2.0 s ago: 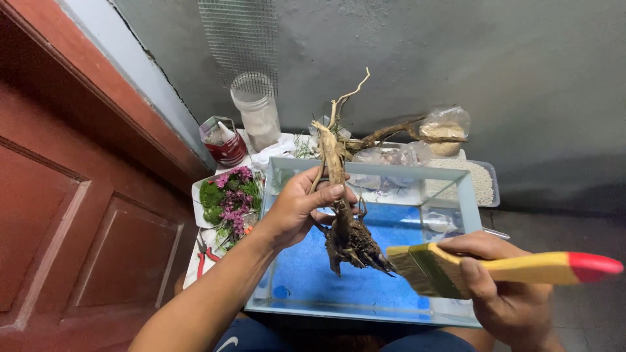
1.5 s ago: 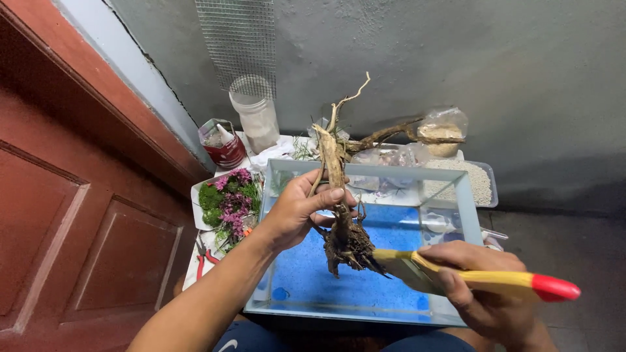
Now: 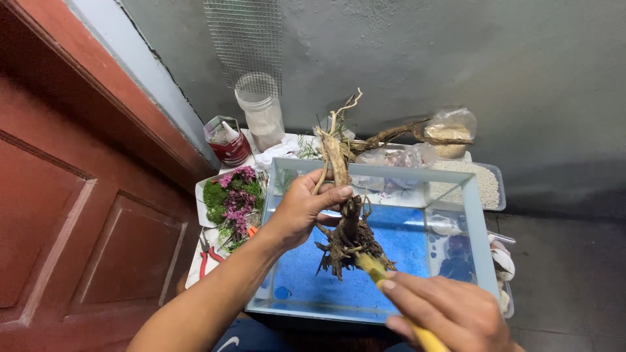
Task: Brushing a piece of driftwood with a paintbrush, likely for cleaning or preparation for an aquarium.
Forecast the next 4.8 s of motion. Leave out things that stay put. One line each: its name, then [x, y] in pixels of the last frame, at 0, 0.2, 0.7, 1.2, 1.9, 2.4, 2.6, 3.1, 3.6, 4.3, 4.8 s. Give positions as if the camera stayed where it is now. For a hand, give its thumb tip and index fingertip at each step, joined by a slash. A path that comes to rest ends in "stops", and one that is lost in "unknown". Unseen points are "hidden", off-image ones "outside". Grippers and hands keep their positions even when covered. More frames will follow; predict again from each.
branching driftwood root: [349, 221] [349, 221] [350, 222] [352, 224] [355, 222] [355, 221] [352, 216] [348, 207] [346, 206] [345, 202] [345, 201]
yellow paintbrush with red tip: [403, 305] [400, 307] [441, 284] [444, 306] [425, 294] [436, 325] [453, 311] [410, 308] [421, 307] [410, 314] [413, 309]
left hand: [350, 191]/[345, 180] [347, 187]/[344, 181] [348, 190]/[344, 181] [352, 192]/[347, 185] [354, 194]/[347, 189] [349, 187]/[346, 180] [341, 182]/[336, 179] [330, 173]/[331, 166] [326, 171]/[326, 167] [318, 168]/[320, 167] [319, 167]/[321, 166]
right hand: [386, 322]/[387, 286] [391, 315]/[388, 286] [423, 277]/[409, 260] [424, 297]/[412, 269] [400, 284]/[391, 266] [421, 317]/[409, 299] [459, 329]/[451, 288] [407, 336]/[406, 302] [420, 330]/[418, 301] [401, 312]/[398, 289] [401, 317]/[400, 291]

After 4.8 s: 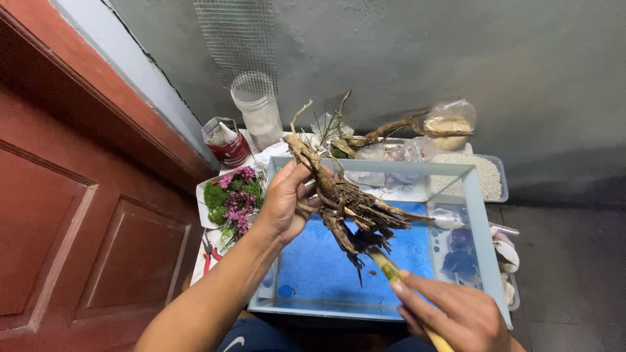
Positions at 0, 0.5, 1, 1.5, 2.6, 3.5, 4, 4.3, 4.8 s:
branching driftwood root: [342, 198] [344, 200] [342, 202] [341, 207] [352, 225] [355, 223] [355, 222] [355, 224] [360, 229]
yellow paintbrush with red tip: [413, 303] [440, 298] [470, 298] [486, 298] [451, 238] [431, 298] [455, 303] [497, 289] [471, 262]
left hand: [314, 165]/[317, 164] [314, 164]/[320, 160] [317, 168]/[316, 165] [336, 179]/[332, 172] [357, 245]/[365, 213] [364, 229]/[367, 205] [363, 229]/[367, 205] [362, 233]/[362, 213] [364, 243]/[364, 222]
right hand: [401, 312]/[399, 286] [431, 323]/[436, 294] [459, 318]/[459, 283] [471, 291]/[459, 262] [433, 223]/[415, 227] [416, 299]/[416, 277] [449, 311]/[444, 279] [472, 271]/[456, 256] [450, 250]/[432, 249]

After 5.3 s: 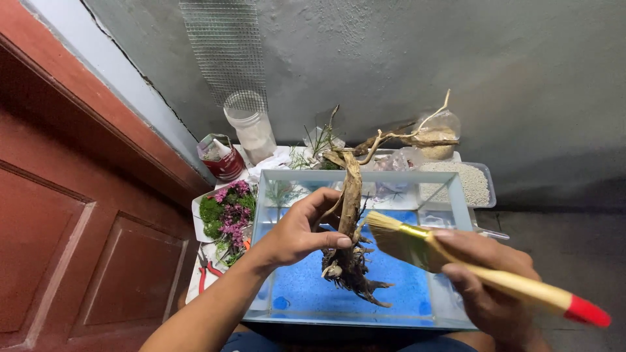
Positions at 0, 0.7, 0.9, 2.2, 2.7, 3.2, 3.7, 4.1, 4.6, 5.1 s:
branching driftwood root: [347, 235] [343, 235] [343, 238] [349, 248] [349, 252] [351, 254] stops
yellow paintbrush with red tip: [474, 266] [469, 244] [467, 232] [453, 247] [425, 257] [408, 266] [418, 255] [445, 238] [411, 208] [399, 210]
left hand: [349, 242]/[350, 208] [346, 245]/[349, 212] [345, 247]/[349, 213] [327, 252]/[333, 222] [325, 255]/[330, 226] [330, 259]/[337, 228] [330, 262]/[345, 227] [327, 266]/[343, 231] [336, 271]/[344, 246] [335, 273]/[345, 251]
right hand: [450, 269]/[442, 239] [452, 232]/[439, 216] [455, 219]/[441, 205] [430, 253]/[411, 238] [411, 267]/[396, 250] [400, 277]/[391, 267] [411, 269]/[399, 254] [432, 251]/[412, 234] [393, 202]/[395, 206] [380, 222]/[385, 219]

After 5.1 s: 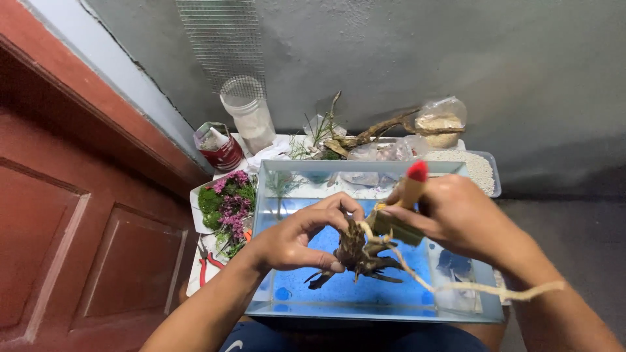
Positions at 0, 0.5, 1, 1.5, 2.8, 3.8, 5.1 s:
branching driftwood root: [357, 252] [353, 252] [352, 251] [354, 249] [339, 233] [341, 223] [332, 230]
yellow paintbrush with red tip: [406, 201] [435, 226] [482, 235] [444, 248] [454, 203] [452, 203] [480, 195]
left hand: [341, 268]/[351, 246] [331, 264]/[349, 224] [331, 259]/[351, 213] [333, 253]/[338, 219] [297, 221]/[286, 175] [305, 213]/[311, 173] [312, 220]/[310, 185]
right hand: [387, 214]/[390, 211] [422, 240]/[407, 223] [462, 239]/[454, 222] [426, 256]/[423, 246] [432, 184]/[423, 191] [433, 183]/[431, 193] [474, 165]/[450, 187]

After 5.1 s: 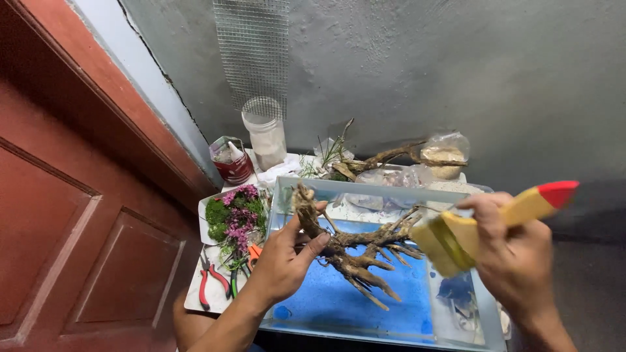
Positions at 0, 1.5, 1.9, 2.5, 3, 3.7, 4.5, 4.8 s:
yellow paintbrush with red tip: [487, 226] [411, 208] [414, 212] [427, 215] [429, 217] [398, 205] [499, 214] [499, 247]
left hand: [327, 237]/[324, 203] [326, 239]/[328, 206] [328, 241]/[328, 205] [330, 251]/[332, 219] [333, 255]/[333, 219] [337, 255]/[340, 222] [331, 251]/[329, 212] [330, 245]/[327, 217]
right hand: [482, 198]/[459, 216] [393, 199]/[397, 201] [393, 206]/[394, 199] [408, 214]/[403, 203] [410, 214]/[407, 204] [384, 196]/[387, 188] [483, 191]/[492, 207] [486, 235]/[495, 238]

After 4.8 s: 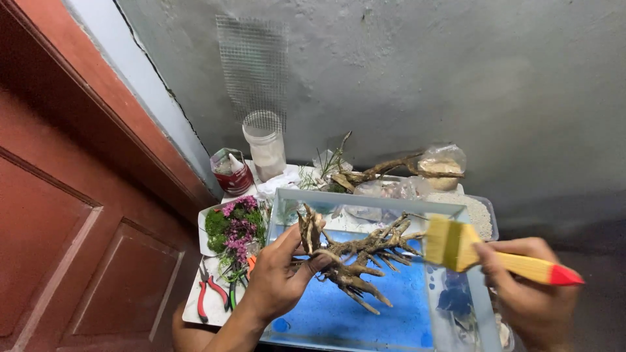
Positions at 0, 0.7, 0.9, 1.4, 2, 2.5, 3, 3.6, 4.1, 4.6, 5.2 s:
branching driftwood root: [344, 257] [341, 263] [340, 261] [340, 262] [335, 260] [340, 260] [346, 255] [360, 259] [365, 260] [371, 266] [365, 270]
yellow paintbrush with red tip: [494, 258] [471, 259] [477, 266] [457, 277] [468, 280] [476, 255] [439, 223] [426, 206] [428, 218] [430, 220] [442, 227]
left hand: [327, 256]/[324, 228] [325, 252]/[320, 225] [325, 251]/[318, 240] [319, 243]/[314, 215] [318, 240]/[312, 212] [326, 250]/[323, 224] [331, 262]/[332, 228] [340, 283]/[349, 251] [342, 284]/[353, 258] [340, 289]/[360, 268] [327, 276]/[356, 266]
right hand: [481, 246]/[490, 249] [463, 255]/[468, 252] [472, 259]/[477, 259] [439, 288]/[463, 275] [454, 284]/[472, 271] [466, 253]/[480, 238] [426, 220]/[433, 214] [413, 202]/[421, 205] [415, 214]/[424, 215] [425, 210]/[425, 216] [433, 220]/[432, 223]

